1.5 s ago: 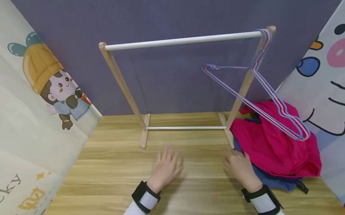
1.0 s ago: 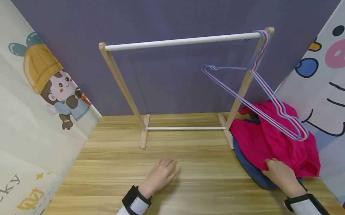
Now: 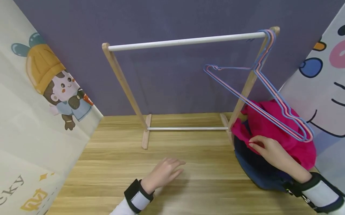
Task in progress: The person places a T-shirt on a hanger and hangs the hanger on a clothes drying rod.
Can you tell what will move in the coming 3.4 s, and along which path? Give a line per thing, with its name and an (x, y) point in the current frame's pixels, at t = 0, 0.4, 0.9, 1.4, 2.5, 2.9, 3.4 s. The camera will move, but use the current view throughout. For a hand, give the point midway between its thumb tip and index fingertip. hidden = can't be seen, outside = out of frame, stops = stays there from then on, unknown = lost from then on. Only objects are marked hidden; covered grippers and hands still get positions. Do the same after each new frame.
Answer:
magenta T-shirt: (278, 133) (273, 133) (271, 137) (269, 139) (250, 137) (238, 134) (221, 115)
left hand: (186, 168) (198, 150) (223, 141) (218, 139) (199, 136) (187, 129) (168, 107)
right hand: (253, 145) (236, 140) (225, 143) (236, 147) (261, 160) (271, 138) (271, 102)

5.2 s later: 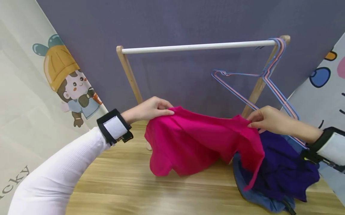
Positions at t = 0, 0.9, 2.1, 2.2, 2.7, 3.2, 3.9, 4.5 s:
magenta T-shirt: (205, 139) (201, 161) (198, 165) stops
blue wire hanger: (263, 96) (259, 95) (247, 98) (245, 99) (250, 92) (248, 97) (248, 125) (235, 130)
left hand: (175, 114) (178, 130) (174, 133) (173, 133) (171, 131) (169, 129) (165, 129) (168, 136)
right hand: (250, 125) (289, 100) (279, 94) (277, 96) (281, 89) (285, 97) (291, 120) (272, 124)

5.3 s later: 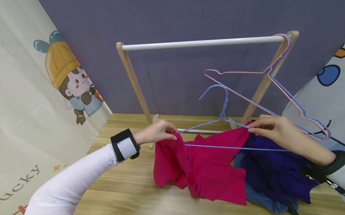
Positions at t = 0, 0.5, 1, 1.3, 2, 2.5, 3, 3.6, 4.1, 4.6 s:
magenta T-shirt: (201, 164) (200, 163) (196, 164) (195, 164) (190, 157) (192, 155) (192, 154) (193, 152) (197, 153) (200, 155)
blue wire hanger: (222, 131) (217, 134) (200, 136) (194, 134) (191, 127) (185, 126) (176, 129) (169, 131) (181, 132) (191, 129)
left hand: (179, 138) (183, 134) (191, 131) (191, 129) (186, 121) (178, 121) (171, 129) (167, 136) (177, 133) (188, 129)
right hand: (254, 131) (247, 135) (226, 138) (219, 139) (202, 173) (220, 172) (237, 156) (249, 141) (229, 132) (215, 131)

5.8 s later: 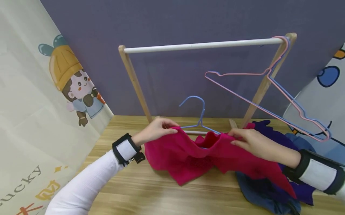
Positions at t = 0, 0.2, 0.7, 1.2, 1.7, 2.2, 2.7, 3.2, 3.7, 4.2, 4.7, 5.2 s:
magenta T-shirt: (205, 155) (205, 155) (205, 156) (203, 156) (188, 156) (173, 151) (160, 147) (155, 146) (156, 146) (154, 146) (155, 149) (155, 149)
blue wire hanger: (201, 129) (201, 131) (200, 136) (187, 128) (165, 113) (155, 83) (138, 77) (135, 78) (137, 84) stops
left hand: (180, 130) (178, 131) (178, 127) (172, 111) (157, 95) (145, 103) (133, 117) (125, 119) (123, 117) (125, 113) (151, 106) (205, 129)
right hand: (231, 144) (232, 148) (235, 175) (211, 172) (177, 155) (158, 124) (137, 110) (132, 108) (133, 113) (135, 118) (168, 124) (220, 139)

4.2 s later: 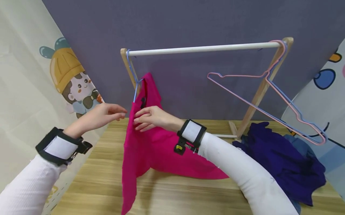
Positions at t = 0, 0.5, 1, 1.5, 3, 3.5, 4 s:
magenta T-shirt: (156, 146) (153, 132) stops
dark indigo T-shirt: (282, 161) (282, 161) (282, 161) (282, 161) (274, 155) (270, 152) (249, 139)
left hand: (125, 114) (152, 108) (206, 130) (242, 149) (217, 164) (214, 161) (207, 153)
right hand: (136, 119) (169, 126) (220, 140) (258, 152) (275, 161) (266, 139) (253, 120)

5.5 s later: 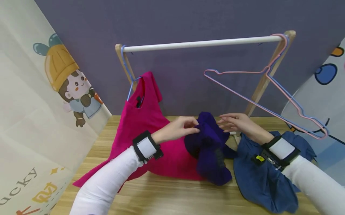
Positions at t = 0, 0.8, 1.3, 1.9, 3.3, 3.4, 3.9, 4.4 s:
dark indigo T-shirt: (210, 148) (204, 143) (202, 142) (208, 142) (208, 147) (208, 148) stops
left hand: (201, 131) (192, 112) (185, 109) (178, 117) (193, 132) (193, 134) (190, 138) (188, 144)
right hand: (224, 118) (216, 149) (218, 152) (240, 132) (255, 126) (260, 120) (290, 95) (287, 89)

